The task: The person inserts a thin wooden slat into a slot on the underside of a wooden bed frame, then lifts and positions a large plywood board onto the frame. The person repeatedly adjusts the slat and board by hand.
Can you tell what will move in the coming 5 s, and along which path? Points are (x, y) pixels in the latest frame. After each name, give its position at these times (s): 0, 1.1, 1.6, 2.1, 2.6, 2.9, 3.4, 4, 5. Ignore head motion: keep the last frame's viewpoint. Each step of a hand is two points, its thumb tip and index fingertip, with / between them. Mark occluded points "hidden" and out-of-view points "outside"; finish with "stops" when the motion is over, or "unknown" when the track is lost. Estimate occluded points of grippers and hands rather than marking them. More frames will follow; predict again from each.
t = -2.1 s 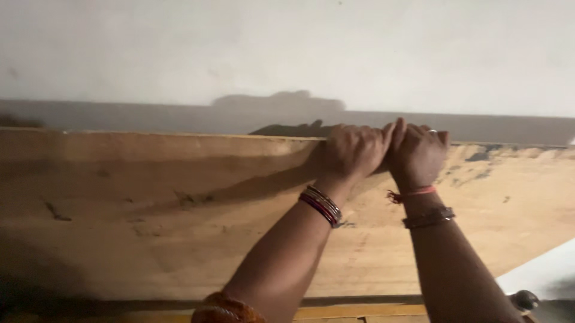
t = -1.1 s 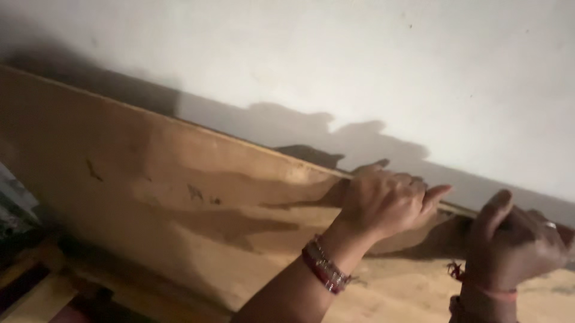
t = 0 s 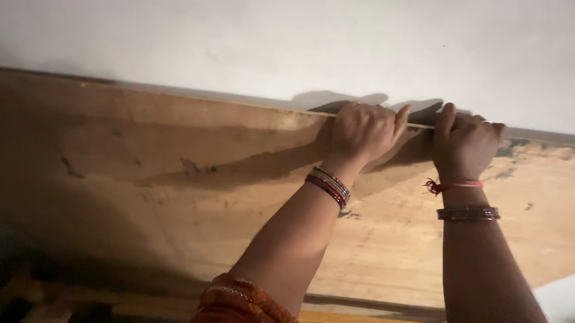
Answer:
large plywood board: (279, 206) (289, 211) (286, 210) (290, 210) (288, 211) (289, 211) (276, 217) (269, 214) (264, 206)
left hand: (407, 110)/(377, 140) (423, 133)/(390, 153) (427, 157)/(396, 139) (426, 155)/(395, 145) (428, 165)/(399, 152) (435, 160)/(430, 144) (429, 167)/(442, 138) (450, 170)/(475, 134) (441, 184)/(456, 142)
right hand: (452, 107)/(440, 127) (464, 114)/(458, 148) (463, 118)/(455, 147) (456, 124)/(455, 152) (456, 138)/(455, 164) (447, 145)/(444, 142) (456, 146)/(501, 134) (471, 158)/(505, 149) (453, 181)/(493, 145)

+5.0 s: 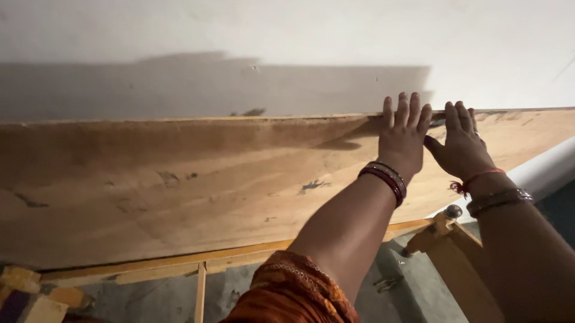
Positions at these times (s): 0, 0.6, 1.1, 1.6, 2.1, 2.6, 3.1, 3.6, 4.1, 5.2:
large plywood board: (247, 187) (249, 184) (250, 193) (255, 195) (258, 200) stops
left hand: (415, 143)/(426, 104) (408, 155)/(425, 109) (414, 147)/(430, 110) (440, 157)/(456, 124) (443, 192)/(465, 164) (438, 208)/(466, 186) (437, 245)/(471, 230) (458, 273)/(496, 262) outside/(509, 315) outside
right hand: (422, 138)/(451, 103) (421, 148)/(451, 106) (423, 153)/(455, 112) (438, 167)/(463, 127) (439, 196)/(468, 166) (442, 216)/(462, 193) (447, 249)/(474, 235) (469, 280)/(497, 265) outside/(512, 316) outside

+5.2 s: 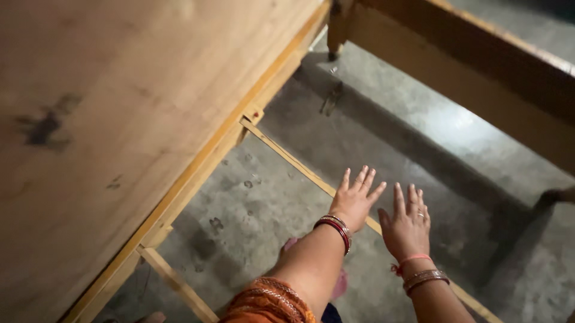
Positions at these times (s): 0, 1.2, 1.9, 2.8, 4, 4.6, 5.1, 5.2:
thin cracked wooden slat: (375, 225) (373, 211) (360, 198) (345, 194) (339, 192) (338, 185) (355, 205) (355, 204)
left hand: (365, 208)/(385, 180) (365, 214)/(372, 204) (347, 177)/(348, 183) (330, 174)/(319, 181) (325, 175)/(316, 179) (355, 189)/(357, 166) (350, 206)/(359, 193) (349, 206)/(358, 192)
right hand: (380, 211)/(399, 185) (380, 220)/(378, 209) (380, 218)/(382, 209) (355, 210)/(349, 200) (340, 203)/(333, 193) (373, 212)/(379, 197) (368, 213)/(370, 203) (371, 210)/(376, 204)

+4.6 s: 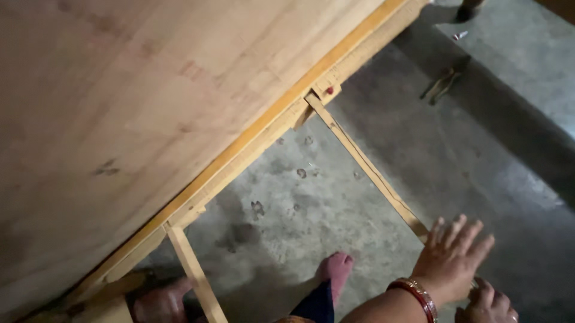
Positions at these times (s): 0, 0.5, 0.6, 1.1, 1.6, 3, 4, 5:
thin cracked wooden slat: (424, 235) (449, 280) (449, 280) (448, 288) (448, 273) (469, 315) (478, 316) (469, 297)
left hand: (471, 271)/(488, 235) (441, 282)/(462, 265) (439, 281)/(460, 264) (437, 283)/(452, 262) (467, 317)/(484, 298) outside/(491, 302) outside outside
right hand: (464, 290)/(482, 271) (471, 305)/(475, 286) (479, 305)/(487, 293) (464, 302)/(477, 296) outside outside outside outside

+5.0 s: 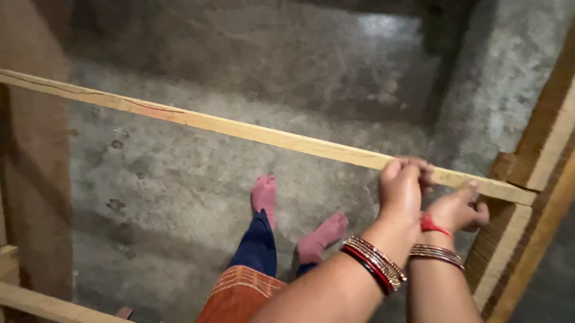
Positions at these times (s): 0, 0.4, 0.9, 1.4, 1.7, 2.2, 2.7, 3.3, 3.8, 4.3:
thin cracked wooden slat: (265, 135) (272, 135) (277, 136) (273, 129) (277, 127) (271, 126) (273, 125) (268, 129) (272, 126) (275, 125)
left hand: (421, 169)/(423, 163) (404, 160)/(383, 164) (395, 158)/(394, 161) (382, 152)/(378, 154) (372, 148)/(364, 146) (456, 160)/(457, 134) (435, 164)/(430, 152) (429, 170)/(426, 152) (428, 178)/(428, 148) (426, 182)/(427, 145)
right hand: (479, 180)/(480, 194) (492, 188)/(470, 177) (491, 190)/(469, 177) (487, 185)/(466, 174) (491, 178)/(467, 172) (488, 172)/(462, 165) (492, 163)/(466, 158) (477, 157)/(471, 162) (474, 159)/(467, 163) (486, 161)/(468, 162)

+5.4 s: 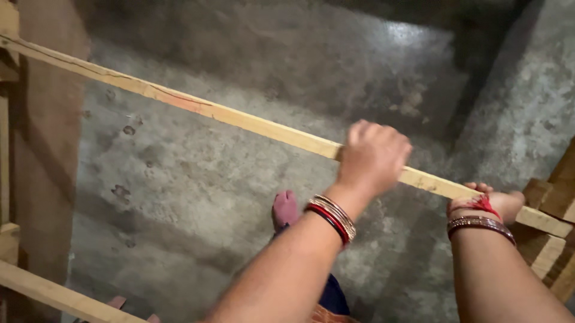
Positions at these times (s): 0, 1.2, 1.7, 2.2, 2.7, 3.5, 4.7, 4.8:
thin cracked wooden slat: (283, 134) (267, 130) (262, 128) (290, 127) (259, 109) (222, 95) (182, 83) (183, 85)
left hand: (407, 148)/(401, 146) (364, 130)/(347, 155) (364, 131)/(350, 149) (301, 107)/(291, 112) (270, 98)/(264, 93) (194, 81)/(170, 86) (149, 71)/(164, 78) (145, 69)/(165, 76)
right hand: (506, 187)/(487, 184) (377, 120)/(376, 148) (377, 127)/(378, 144) (398, 126)/(400, 149) (287, 102)/(295, 115) (285, 96)/(293, 122) (177, 69)/(196, 84) (176, 67)/(196, 85)

